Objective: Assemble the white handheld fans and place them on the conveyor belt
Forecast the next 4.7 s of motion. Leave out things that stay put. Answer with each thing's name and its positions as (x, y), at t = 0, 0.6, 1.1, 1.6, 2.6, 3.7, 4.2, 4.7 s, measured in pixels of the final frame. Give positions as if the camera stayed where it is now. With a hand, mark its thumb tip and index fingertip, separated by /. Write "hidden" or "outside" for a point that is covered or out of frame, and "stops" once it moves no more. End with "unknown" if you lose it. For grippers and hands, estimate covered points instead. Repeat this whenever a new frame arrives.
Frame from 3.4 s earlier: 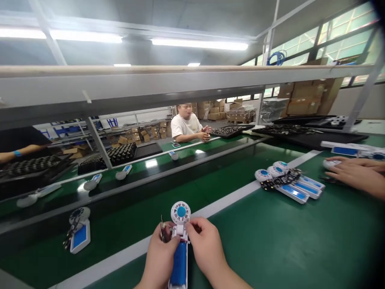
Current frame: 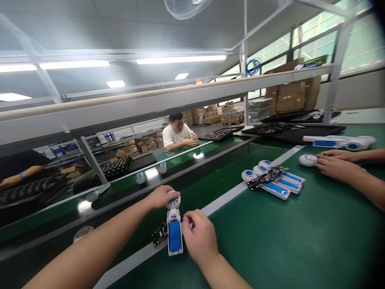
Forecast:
white handheld fan with blue battery: (174, 227) (161, 260) (154, 255) (155, 260) (154, 258) hidden (54, 264) (54, 264)
white handheld fan with blue battery: hidden hidden hidden hidden (210, 171) (222, 163) (177, 227) (157, 249)
left hand: (179, 195)/(177, 195) (163, 271)/(165, 237) (158, 263)/(163, 239) (161, 253)/(168, 254) (158, 262)/(170, 245) (220, 174)/(217, 171) (170, 248)/(174, 234) (154, 243)/(161, 230)
right hand: (187, 220)/(182, 222) (177, 238)/(174, 243) (172, 247)/(170, 249) (170, 257)/(167, 259) (168, 256)/(169, 265) unknown

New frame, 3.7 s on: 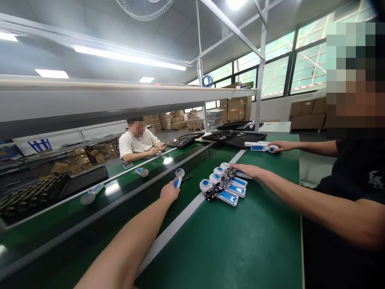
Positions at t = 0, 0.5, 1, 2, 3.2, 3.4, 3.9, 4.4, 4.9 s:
white handheld fan with blue battery: (179, 178) outside outside outside outside outside outside outside outside
left hand: (180, 188)/(177, 184) outside outside (103, 277)/outside outside outside outside outside outside

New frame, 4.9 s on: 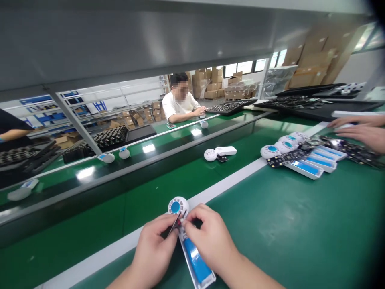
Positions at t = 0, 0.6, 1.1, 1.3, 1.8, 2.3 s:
white handheld fan with blue battery: (190, 243) (156, 191) (85, 216) stops
white handheld fan with blue battery: (220, 153) (220, 153) (217, 156) (205, 160) (177, 268) (160, 255)
left hand: (180, 225)/(190, 221) (148, 180)/(141, 170) (201, 161)/(199, 155) (189, 153)/(186, 149) (179, 191)/(176, 196) (170, 250)/(166, 220)
right hand: (189, 222)/(187, 227) (193, 203)/(192, 202) (201, 196)/(196, 195) (209, 190)/(203, 188) (193, 226)/(181, 229) (186, 232)/(180, 241)

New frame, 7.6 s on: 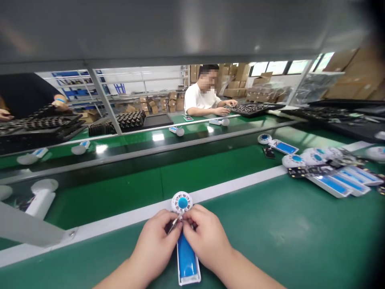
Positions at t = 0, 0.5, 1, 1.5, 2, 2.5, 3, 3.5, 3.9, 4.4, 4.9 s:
white handheld fan with blue battery: (186, 238) (194, 235) (199, 236) (200, 238) (211, 243) (88, 201) stops
white handheld fan with blue battery: (278, 145) (278, 145) (278, 145) (278, 145) (278, 145) (278, 145) (251, 151) (242, 153) (230, 226) (182, 238) (188, 236)
left hand: (179, 221)/(183, 227) (178, 222)/(177, 233) (178, 230)/(187, 218) (177, 232)/(188, 220) (182, 233)/(192, 227) (169, 154)/(164, 150) (227, 156)/(221, 155) (223, 154)/(217, 152) (177, 204)/(180, 197) (171, 223)/(180, 207) (179, 221)/(175, 220)
right hand: (186, 222)/(180, 226) (188, 224)/(183, 226) (190, 226)/(190, 235) (187, 225)/(184, 236) (185, 226)/(184, 236) (179, 217)/(180, 215) (201, 199)/(198, 194) (208, 195)/(203, 194) (203, 203)/(194, 199) (192, 227)/(187, 235) (189, 226)/(186, 233)

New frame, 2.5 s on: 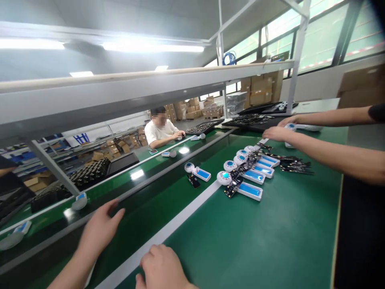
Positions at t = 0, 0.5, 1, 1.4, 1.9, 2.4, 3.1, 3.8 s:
white handheld fan with blue battery: (197, 172) (192, 175) (182, 181) (127, 273) outside outside outside outside
left hand: (122, 205)/(120, 201) (187, 180)/(184, 180) (182, 180)/(178, 179) (136, 261)/(141, 249) outside/(139, 263) (133, 283)/(132, 283) outside/(133, 269) outside/(142, 281)
right hand: (136, 277)/(140, 272) (165, 240)/(162, 235) (168, 232)/(164, 233) (159, 246)/(149, 246) (149, 282)/outside (148, 282)/outside (145, 286)/outside (145, 287)/outside

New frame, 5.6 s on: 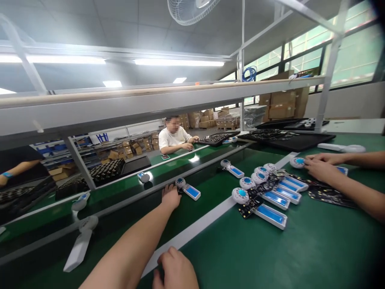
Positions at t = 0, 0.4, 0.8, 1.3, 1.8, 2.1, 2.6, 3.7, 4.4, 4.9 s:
white handheld fan with blue battery: (188, 189) (182, 192) (158, 229) outside outside outside outside (107, 225) (62, 248) (12, 273)
white handheld fan with blue battery: (232, 169) (232, 169) (232, 169) (232, 169) (232, 169) (232, 169) (232, 169) (232, 169) (175, 202) (169, 205)
left hand: (181, 192)/(178, 188) (177, 188)/(175, 187) (159, 215)/(159, 215) outside outside outside outside (144, 207)/(143, 197) (172, 195)/(171, 191) (168, 201)/(165, 199)
right hand: (161, 274)/(158, 270) (160, 274)/(157, 270) (172, 241)/(170, 239) (157, 285)/outside outside outside outside (155, 275)/(152, 271) (156, 277)/(153, 271) (173, 248)/(167, 250)

